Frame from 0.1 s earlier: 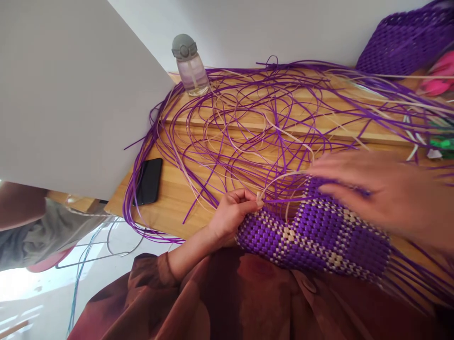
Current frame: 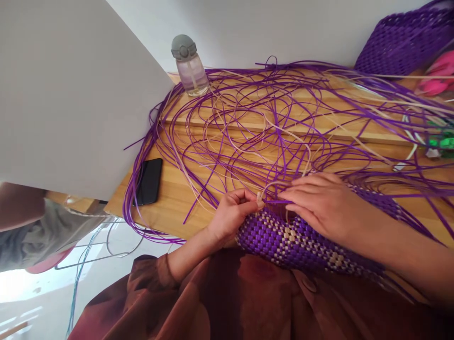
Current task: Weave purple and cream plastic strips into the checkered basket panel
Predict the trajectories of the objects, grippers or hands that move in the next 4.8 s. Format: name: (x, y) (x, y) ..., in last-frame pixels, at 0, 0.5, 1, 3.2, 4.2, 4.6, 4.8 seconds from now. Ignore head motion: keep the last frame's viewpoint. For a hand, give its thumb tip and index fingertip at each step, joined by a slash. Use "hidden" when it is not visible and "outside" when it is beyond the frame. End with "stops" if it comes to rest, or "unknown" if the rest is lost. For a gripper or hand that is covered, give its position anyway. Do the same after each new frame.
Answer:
purple and cream checkered woven panel: (316, 238) (315, 227) (314, 229) (317, 230) (314, 233) stops
cream plastic strip: (278, 181) (279, 179) (279, 180) (261, 198) (256, 199) stops
purple plastic strip: (278, 201) (265, 222) (268, 206) (246, 182) (230, 180) (228, 190) (227, 191)
left hand: (267, 203)/(257, 204) (265, 205)/(256, 205) (266, 203)/(256, 205) (266, 203)/(259, 207) (260, 197)/(260, 193) (262, 199)/(257, 199) (261, 199)/(252, 201)
right hand: (299, 201)/(290, 197) (286, 230)/(277, 232) (271, 210)/(269, 211) (256, 187)/(260, 189) (247, 191)/(247, 194) (254, 194)/(253, 199) (262, 198)/(256, 201)

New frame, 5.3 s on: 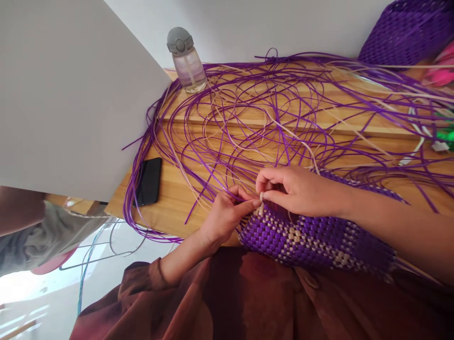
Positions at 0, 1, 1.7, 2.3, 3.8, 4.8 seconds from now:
purple and cream checkered woven panel: (319, 234) (328, 219) (328, 216) (332, 214) (324, 231) (321, 229)
cream plastic strip: (262, 197) (263, 204) (273, 219) (271, 217) (287, 174) (271, 186)
purple plastic strip: (227, 191) (207, 186) (214, 182) hidden hidden hidden
left hand: (264, 201)/(252, 203) (261, 200)/(252, 204) (266, 205)/(252, 206) (272, 203)/(266, 206) (273, 200)/(261, 206) (266, 193)/(261, 204)
right hand: (266, 195)/(261, 194) (269, 214)/(271, 218) (276, 232)/(288, 244) (279, 231)/(274, 234) (303, 137)/(303, 151) (268, 169)/(267, 183)

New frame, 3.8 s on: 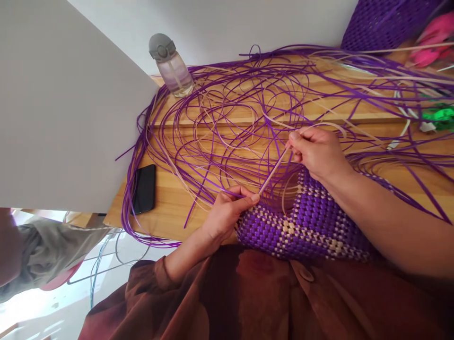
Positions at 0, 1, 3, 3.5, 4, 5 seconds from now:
purple and cream checkered woven panel: (312, 222) (311, 220) (324, 217) (322, 214) (318, 211) (315, 210)
cream plastic strip: (275, 168) (261, 182) (322, 150) (308, 151) (282, 138) (281, 163)
bunch of purple and cream strips: hidden hidden (387, 105) (344, 134) (305, 121) (291, 170)
left hand: (262, 196)/(252, 203) (256, 189)/(253, 200) (292, 213)/(293, 210) (292, 215)/(288, 210) (286, 211)/(292, 206) (279, 218)/(291, 209)
right hand: (288, 130)/(289, 144) (256, 166)/(258, 179) unknown

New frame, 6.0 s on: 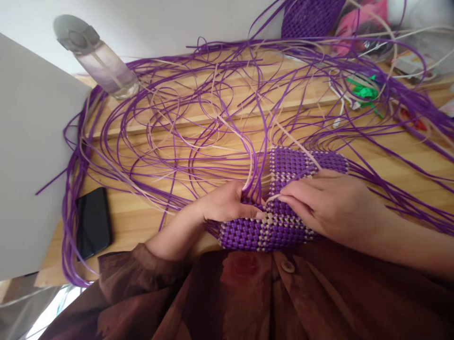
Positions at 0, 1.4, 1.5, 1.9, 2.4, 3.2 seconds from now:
cream plastic strip: (249, 159) (246, 147) (247, 148) (240, 158) (260, 150) (250, 156)
cream plastic strip: hidden (324, 147) (328, 147) (333, 151) (333, 151) (324, 155)
left hand: (268, 219)/(265, 214) (272, 215)/(260, 221) (269, 220)/(257, 220) (268, 218)/(274, 207) (268, 214)/(264, 209) (271, 215)/(262, 209)

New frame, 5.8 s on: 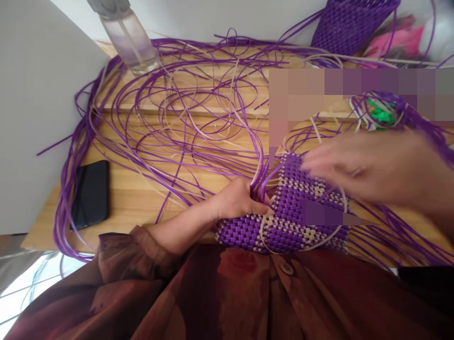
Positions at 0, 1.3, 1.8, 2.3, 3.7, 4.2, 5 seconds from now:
purple and cream checkered woven panel: (291, 206) (288, 214) (289, 213) (289, 217) (292, 204) stops
cream plastic strip: (343, 196) (346, 218) (335, 173) (339, 171) (341, 169) (343, 174) (343, 169)
purple plastic strip: (271, 176) (272, 195) (283, 206) (272, 198) (278, 205) (280, 210) (282, 212)
left hand: (275, 215)/(269, 208) (278, 220)/(271, 211) (278, 219)/(272, 212) (280, 220)/(271, 206) (278, 200)/(262, 205) (279, 202)/(263, 204) (283, 205)/(264, 207)
right hand: (307, 186)/(289, 187) (277, 192)/(282, 196) (286, 203)/(280, 196) (275, 195)/(272, 203) (285, 208)/(283, 210) (285, 212)/(289, 218) (289, 216)/(292, 224)

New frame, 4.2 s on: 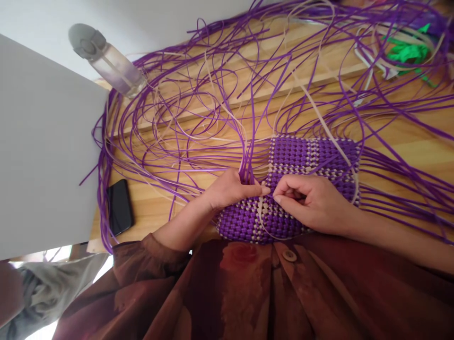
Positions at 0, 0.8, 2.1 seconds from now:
purple plastic strip: (273, 197) (275, 200) (270, 215)
right hand: (279, 199)/(283, 205) (282, 203)/(286, 210) (280, 234)/(281, 238)

